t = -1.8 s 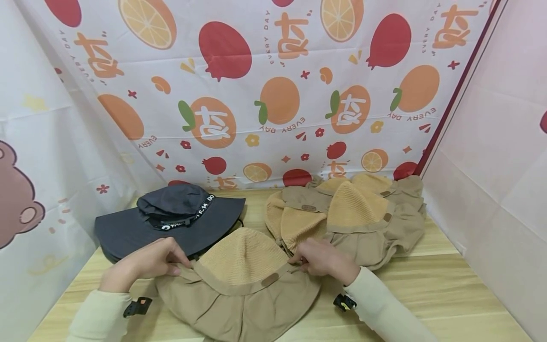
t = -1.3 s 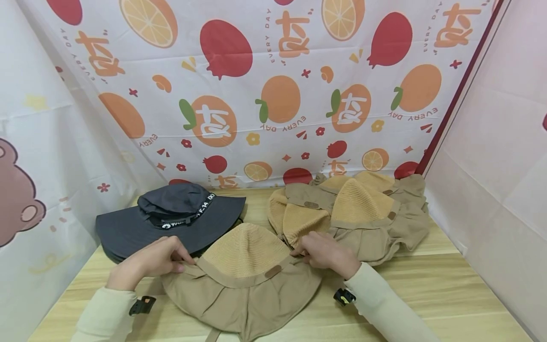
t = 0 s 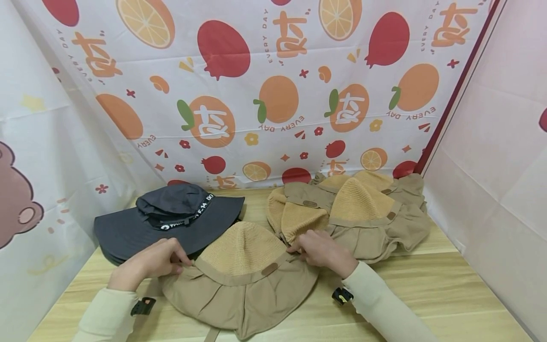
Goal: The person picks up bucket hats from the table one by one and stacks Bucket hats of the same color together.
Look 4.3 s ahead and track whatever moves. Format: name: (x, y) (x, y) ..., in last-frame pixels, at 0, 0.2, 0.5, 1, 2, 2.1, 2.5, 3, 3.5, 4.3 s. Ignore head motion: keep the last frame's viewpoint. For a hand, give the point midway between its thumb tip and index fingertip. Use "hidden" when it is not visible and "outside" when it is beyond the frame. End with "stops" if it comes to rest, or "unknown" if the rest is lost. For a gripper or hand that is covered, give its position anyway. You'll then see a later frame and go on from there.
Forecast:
khaki bucket hat with yellow knit crown: (241, 277) (241, 278) (241, 278) (222, 269) stops
left hand: (170, 270) (170, 271) (169, 271) (192, 260) (298, 234) (299, 235) (314, 237) (323, 232) (322, 225) (319, 210)
right hand: (279, 254) (278, 257) (278, 258) (288, 250) (342, 229) (342, 229) (344, 229) (350, 225) (355, 224) (388, 208)

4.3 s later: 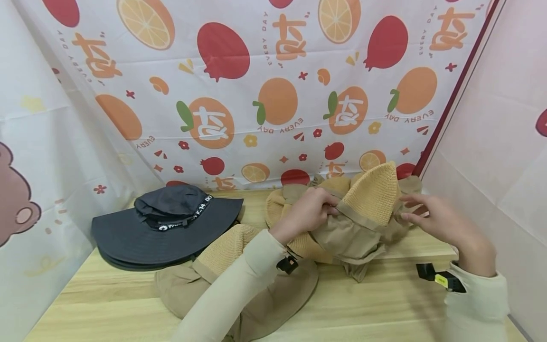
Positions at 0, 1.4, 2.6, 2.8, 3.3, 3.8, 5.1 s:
khaki bucket hat with yellow knit crown: (361, 215) (318, 214) (256, 241) (251, 247) (242, 256) (242, 264) (238, 270)
left hand: (317, 211) (242, 211) (186, 241) (181, 246) (172, 253) (165, 264) (150, 266)
right hand: (386, 210) (368, 218) (311, 231) (304, 234) (295, 242) (292, 247) (284, 253)

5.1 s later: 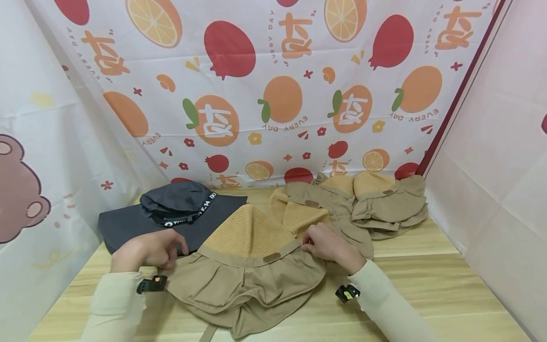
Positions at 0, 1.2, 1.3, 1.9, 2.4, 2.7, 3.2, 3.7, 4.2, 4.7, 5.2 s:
khaki bucket hat with yellow knit crown: (246, 264) (249, 269) (250, 269) (250, 271) (249, 273) (248, 273) (249, 271) (249, 270) (246, 276) stops
left hand: (156, 261) (218, 255) (219, 257) unknown
right hand: (288, 250) (258, 267) (256, 270) (252, 279) (252, 281) (253, 280) (253, 280) (265, 264) (318, 256) (317, 249) (314, 252)

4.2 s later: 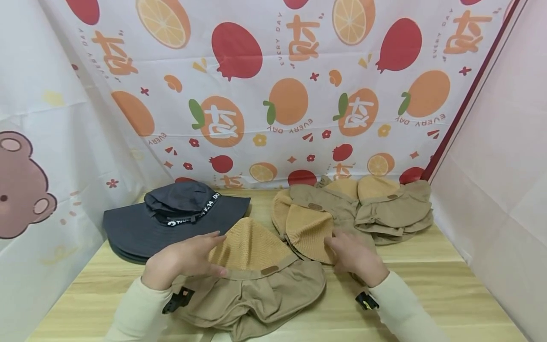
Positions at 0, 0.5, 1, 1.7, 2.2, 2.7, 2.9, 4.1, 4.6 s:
khaki knit-crown bucket hat with bow: (321, 235) (323, 236) (323, 236) (323, 229) (325, 225) (335, 200) (324, 204) (276, 227) (260, 225)
left hand: (212, 256) (211, 256) (211, 256) (209, 252) (209, 253) (209, 242) (214, 233) (207, 216) (187, 214)
right hand: (320, 259) (320, 253) (316, 255) (323, 240) (331, 233) (354, 207) (353, 208) (311, 225) (310, 220)

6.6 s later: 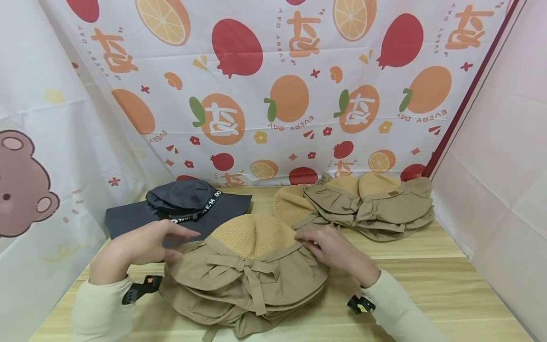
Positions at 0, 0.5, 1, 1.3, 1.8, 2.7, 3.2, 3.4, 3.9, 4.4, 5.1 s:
left hand: (175, 251) (180, 245) (167, 246) (164, 254) (213, 244) (219, 259) (222, 259) (222, 256) (222, 257) (217, 276) (217, 272)
right hand: (284, 241) (286, 237) (282, 237) (280, 243) (280, 244) (278, 250) (249, 258) (241, 267) (243, 271) (244, 276) (249, 272)

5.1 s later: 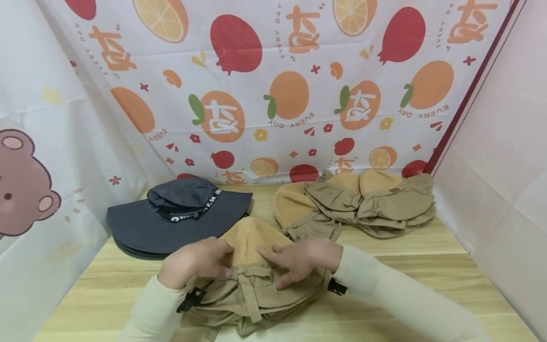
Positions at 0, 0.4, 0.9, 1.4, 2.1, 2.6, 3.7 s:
left hand: (218, 270) (216, 273) (213, 271) (199, 266) (197, 269) (206, 258) (215, 263)
right hand: (249, 270) (254, 274) (265, 280) (279, 277) (276, 276) (274, 275) (273, 270)

